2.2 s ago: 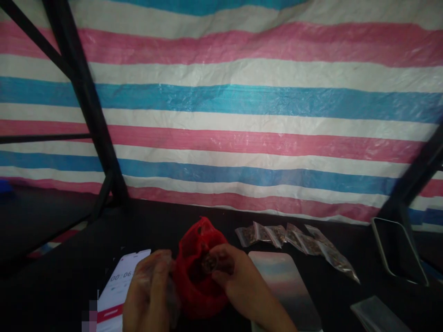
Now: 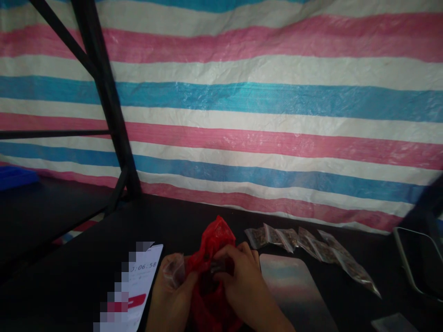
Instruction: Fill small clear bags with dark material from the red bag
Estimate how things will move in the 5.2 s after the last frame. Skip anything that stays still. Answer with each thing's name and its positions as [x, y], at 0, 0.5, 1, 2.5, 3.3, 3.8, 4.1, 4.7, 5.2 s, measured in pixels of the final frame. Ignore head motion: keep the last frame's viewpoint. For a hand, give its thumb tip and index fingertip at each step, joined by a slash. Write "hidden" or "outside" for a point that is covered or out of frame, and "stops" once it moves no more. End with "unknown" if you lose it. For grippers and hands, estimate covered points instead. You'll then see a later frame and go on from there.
red plastic bag: hidden [211, 278] [211, 276] [211, 273] [210, 278] [211, 277] [210, 278] [209, 275] [221, 244]
small clear zip bag: hidden [172, 273] [171, 272] [192, 279] [176, 268] [178, 269] [175, 269] [171, 270] [201, 273]
small clear scoop cup: [218, 267] [217, 264] [215, 259] [221, 263] [218, 275] [217, 281] [214, 290] [213, 281] [216, 264]
right hand: [225, 277]/[214, 265] [222, 274]/[214, 258] [221, 265]/[216, 253] [235, 272]/[215, 262] [238, 287]/[215, 274] [235, 298]/[212, 283] [232, 309]/[205, 295] [221, 300]/[206, 267] [220, 278]/[202, 261]

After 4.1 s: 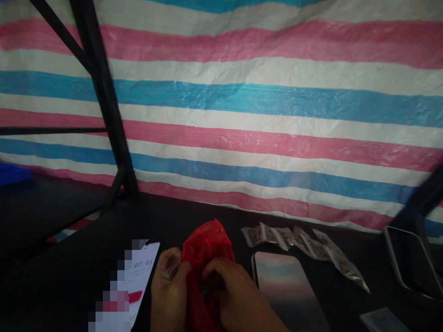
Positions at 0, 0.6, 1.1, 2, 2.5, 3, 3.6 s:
red plastic bag: [206, 275] [205, 272] [217, 242] [202, 271] [203, 276] [204, 282] [208, 282]
small clear zip bag: [171, 267] [167, 267] [197, 270] [168, 272] [161, 282] [153, 295] [160, 289]
small clear scoop cup: [210, 287] [208, 278] [211, 262] [211, 276] [209, 316] [214, 280] [219, 274]
left hand: [192, 255]/[180, 261] [189, 260]/[178, 257] [208, 262]/[206, 261] [186, 251]/[176, 260] unknown
right hand: [227, 305]/[200, 292] [216, 296]/[202, 265] [215, 275]/[198, 258] [226, 286]/[200, 278] outside/[192, 320] [227, 297]/[204, 283] [228, 294]/[208, 278]

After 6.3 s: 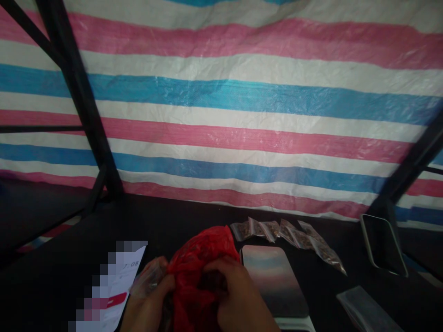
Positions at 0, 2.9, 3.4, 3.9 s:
small clear scoop cup: [213, 281] hidden hidden [214, 266]
right hand: [223, 302]/[200, 276] [233, 310]/[208, 286] [219, 306]/[202, 276] [218, 287]/[209, 261]

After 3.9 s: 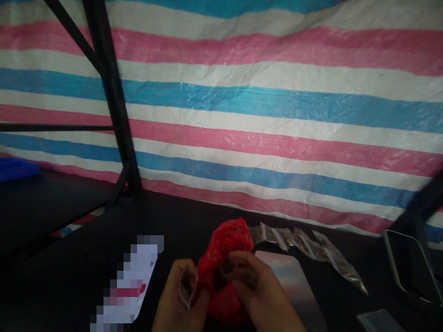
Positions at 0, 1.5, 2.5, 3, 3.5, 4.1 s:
red plastic bag: hidden [225, 272] [215, 274] [212, 273] [210, 275] [219, 270]
small clear zip bag: hidden [190, 282] [173, 278] [169, 275] [167, 272] [181, 272]
small clear scoop cup: [229, 267] [237, 271] [228, 270] [225, 270] [227, 273] [224, 259]
right hand: [233, 290]/[224, 262] [249, 287]/[226, 272] [233, 303]/[222, 272] [234, 290]/[223, 267] [238, 288]/[221, 268] [228, 269]/[223, 256]

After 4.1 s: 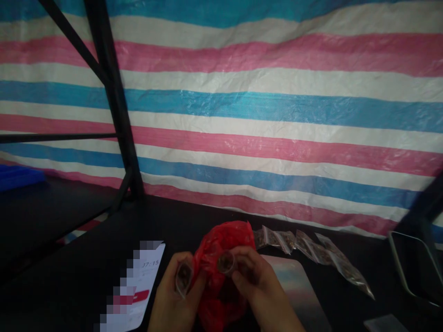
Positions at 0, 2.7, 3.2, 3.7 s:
red plastic bag: [221, 275] [212, 278] stops
small clear zip bag: [183, 278] [213, 294] hidden hidden
small clear scoop cup: [226, 264] [239, 278] [242, 286] [227, 284]
left hand: [209, 266]/[198, 267] [208, 291]/[218, 270] unknown
right hand: [230, 274]/[225, 261] [254, 285]/[234, 277] [258, 289]/[236, 278] [241, 288]/[222, 275]

